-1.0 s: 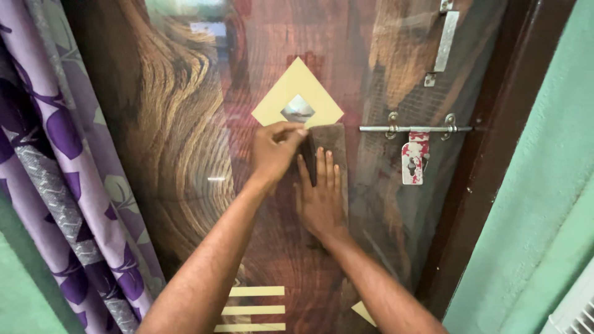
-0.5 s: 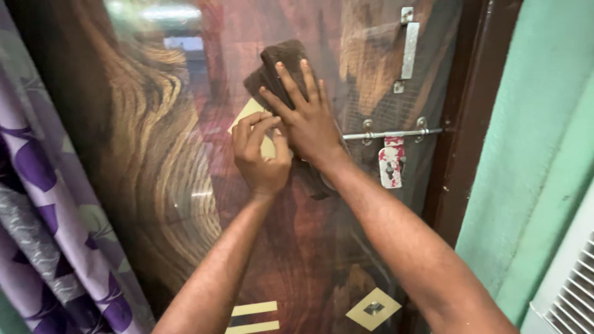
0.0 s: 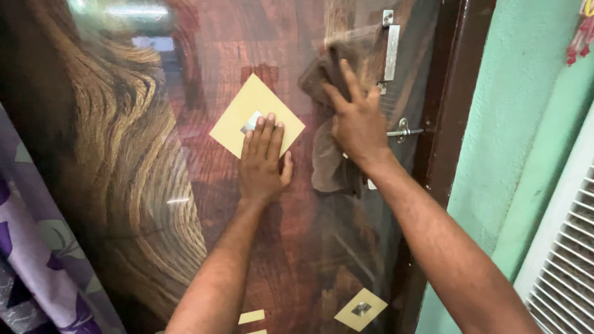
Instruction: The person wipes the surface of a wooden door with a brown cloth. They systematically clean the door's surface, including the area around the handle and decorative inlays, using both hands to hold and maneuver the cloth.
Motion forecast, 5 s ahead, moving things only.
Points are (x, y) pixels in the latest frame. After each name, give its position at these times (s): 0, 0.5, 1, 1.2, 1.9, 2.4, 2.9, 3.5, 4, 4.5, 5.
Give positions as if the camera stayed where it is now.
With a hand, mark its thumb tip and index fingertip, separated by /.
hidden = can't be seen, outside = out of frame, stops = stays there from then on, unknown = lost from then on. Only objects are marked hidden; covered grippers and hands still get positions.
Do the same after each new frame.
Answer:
brown cloth: (338, 113) (327, 127) (421, 142) (429, 147) (414, 136) (434, 69) (429, 117) (429, 71) (414, 140) (366, 98) (363, 99)
right hand: (342, 117)/(324, 85) (332, 133)/(310, 105) (420, 143)/(397, 125) (423, 134)/(413, 105) (422, 134)/(408, 102) (424, 44)/(426, 2) (409, 106)/(412, 84) (429, 45)/(435, 11) (416, 115)/(409, 104) (364, 78)/(368, 38) (359, 66)/(372, 23)

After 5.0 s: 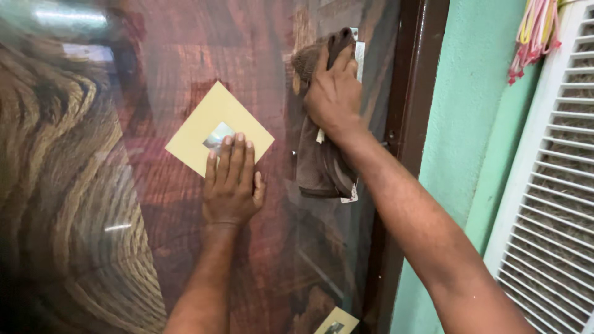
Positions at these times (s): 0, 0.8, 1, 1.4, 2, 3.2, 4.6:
brown cloth: (325, 116) (374, 103) (364, 94) (361, 120) (359, 156) (382, 172) (349, 246)
right hand: (319, 85)/(331, 44) (381, 73)/(380, 43) (346, 61)/(357, 21) (350, 116)/(352, 76) (352, 158)/(347, 125) (375, 170)/(368, 132) (351, 256)/(349, 224)

